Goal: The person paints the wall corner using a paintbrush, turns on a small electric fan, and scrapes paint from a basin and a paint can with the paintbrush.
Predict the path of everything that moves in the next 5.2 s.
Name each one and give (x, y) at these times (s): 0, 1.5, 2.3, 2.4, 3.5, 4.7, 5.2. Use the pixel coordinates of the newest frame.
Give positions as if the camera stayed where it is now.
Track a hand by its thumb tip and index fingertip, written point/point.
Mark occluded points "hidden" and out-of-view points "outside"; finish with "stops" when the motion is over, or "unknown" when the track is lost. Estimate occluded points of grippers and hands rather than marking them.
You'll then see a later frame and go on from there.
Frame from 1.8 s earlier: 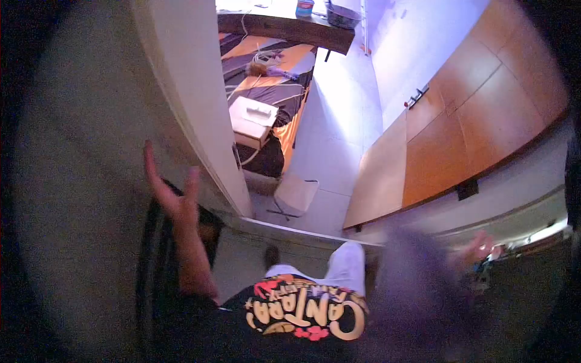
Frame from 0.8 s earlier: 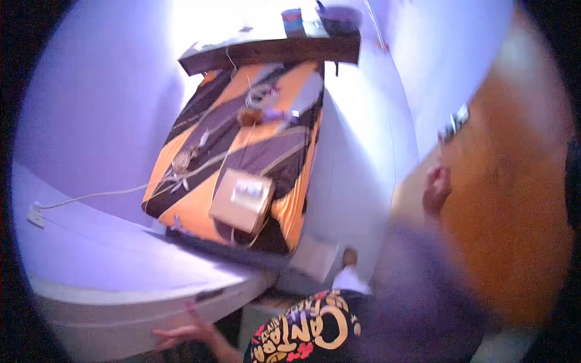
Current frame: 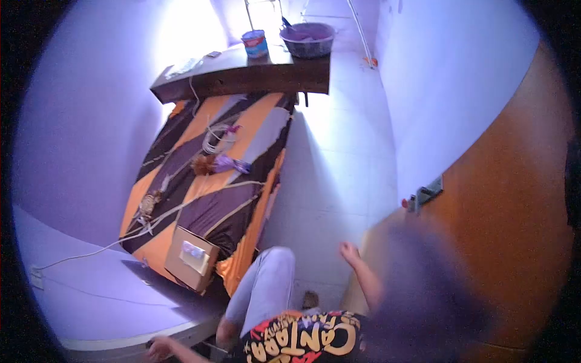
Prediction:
left hand: (146, 329)/(143, 352) (317, 61)/(317, 63) (297, 30)/(295, 28) (297, 30)/(294, 28) (293, 39)/(287, 37) stops
right hand: (340, 246)/(340, 245) (384, 137)/(384, 139) (334, 20)/(333, 19) (332, 19)/(332, 17) (326, 26)/(325, 25) stops

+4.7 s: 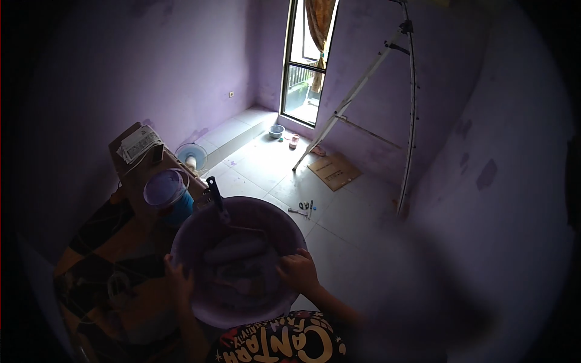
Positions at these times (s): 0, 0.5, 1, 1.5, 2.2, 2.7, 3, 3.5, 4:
purple-stained paintbrush: (241, 285) (241, 285) (241, 285) (234, 282) (247, 277) (264, 247) (276, 276) (283, 279) (294, 267)
left hand: (191, 272)/(184, 267) (191, 272)/(184, 267) (190, 270)/(183, 261) (188, 268)/(180, 265) (184, 270)/(176, 267) (186, 269)/(178, 267) (166, 255)/(164, 255) (153, 198)/(162, 200) (143, 198)/(147, 200)
right hand: (279, 268)/(284, 263) (279, 267)/(283, 262) (280, 266)/(282, 261) (233, 290)/(234, 282) (218, 283)/(220, 274) (255, 249)/(255, 247) (268, 272)/(270, 267) (286, 277)/(288, 272) (330, 265)/(326, 262)

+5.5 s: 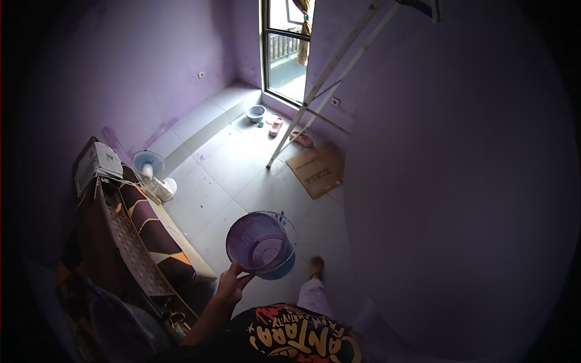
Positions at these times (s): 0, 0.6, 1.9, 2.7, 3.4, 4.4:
blue paint can with purple interior: (261, 245) (212, 172) (217, 70) (247, 59) (233, 50) (219, 43)
purple-stained paintbrush: hidden hidden hidden (247, 62) hidden (229, 7)
left hand: (238, 260)/(246, 261) (201, 186)/(209, 190) (211, 70)/(211, 73) (243, 57)/(241, 57) (231, 46)/(227, 47) (213, 39)/(212, 42)
right hand: (411, 301)/(408, 304) (317, 104)/(318, 102) (256, 50)/(255, 51) (248, 61)/(247, 62) (246, 40)/(248, 41) (233, 6)/(233, 7)

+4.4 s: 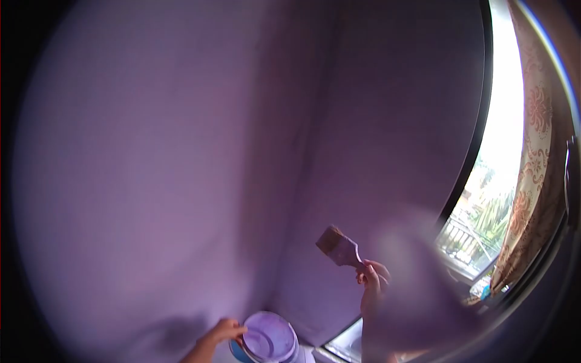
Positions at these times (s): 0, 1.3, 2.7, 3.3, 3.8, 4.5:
blue paint can with purple interior: (266, 338) (293, 333) (285, 329) (285, 335) stops
purple-stained paintbrush: (344, 251) (361, 61) (339, 168) (329, 195) (334, 192) (367, 177)
left hand: (247, 329)/(242, 333) (276, 339)/(267, 345) (266, 338)/(257, 344) (270, 345)/(263, 353) stops
right hand: (371, 267)/(366, 262) (374, 61)/(372, 62) (343, 181)/(345, 178) (334, 214)/(336, 211) (339, 210)/(342, 207) (372, 191)/(374, 189)

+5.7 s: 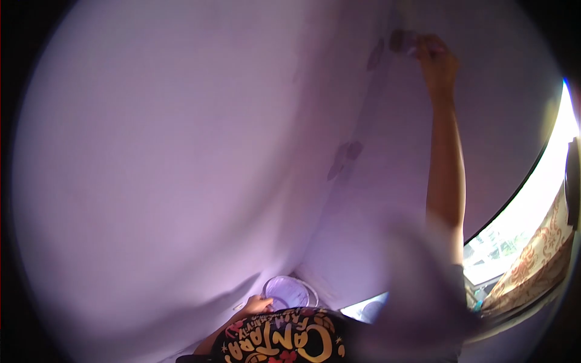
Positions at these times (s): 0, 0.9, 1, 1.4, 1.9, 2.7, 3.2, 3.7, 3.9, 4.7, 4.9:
blue paint can with purple interior: (288, 294) (288, 293) (289, 293) (288, 290) (282, 291) (274, 295) (275, 309) (272, 300) (284, 298) (310, 310) (317, 307)
purple-stained paintbrush: (409, 43) (431, 79) (436, 50) outside outside outside (359, 271) outside outside outside outside
left hand: (272, 302)/(270, 306) (274, 301)/(268, 306) (274, 301)/(269, 306) (272, 297)/(267, 302) (268, 299)/(264, 303) (262, 303)/(259, 307) (259, 312)/(256, 314) (255, 299)/(252, 300) (267, 293)/(263, 293) (302, 298)/(297, 299) (307, 297)/(302, 298)
right hand: (426, 43)/(426, 43) (450, 74)/(447, 77) (462, 52)/(458, 55) outside outside outside/(445, 3) (359, 285)/(357, 289) outside outside outside outside

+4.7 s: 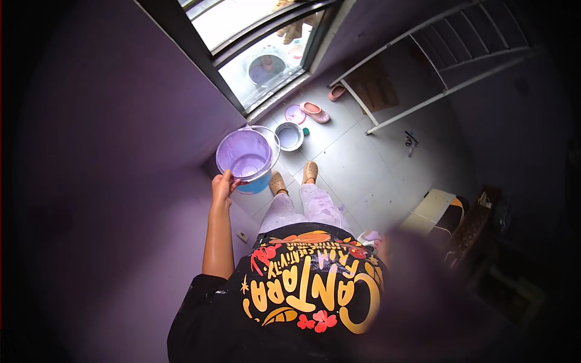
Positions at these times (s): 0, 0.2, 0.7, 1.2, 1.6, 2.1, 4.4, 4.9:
blue paint can with purple interior: (245, 159) (241, 151) (260, 141) (352, 130) (381, 145) (354, 160) (342, 179) (342, 179)
purple-stained paintbrush: (370, 236) (374, 251) (388, 231) (387, 220) (382, 221) (372, 180) (319, 245) (319, 245)
left hand: (230, 170)/(231, 176) (228, 165)/(229, 170) (239, 149)/(241, 154) (326, 131)/(326, 136) (366, 144)/(363, 146) (348, 152)/(348, 151) unknown
right hand: (382, 234)/(382, 237) (382, 251)/(382, 254) (395, 229)/(395, 232) (390, 223)/(388, 225) (389, 227)/(387, 228) (374, 185)/(373, 186) unknown

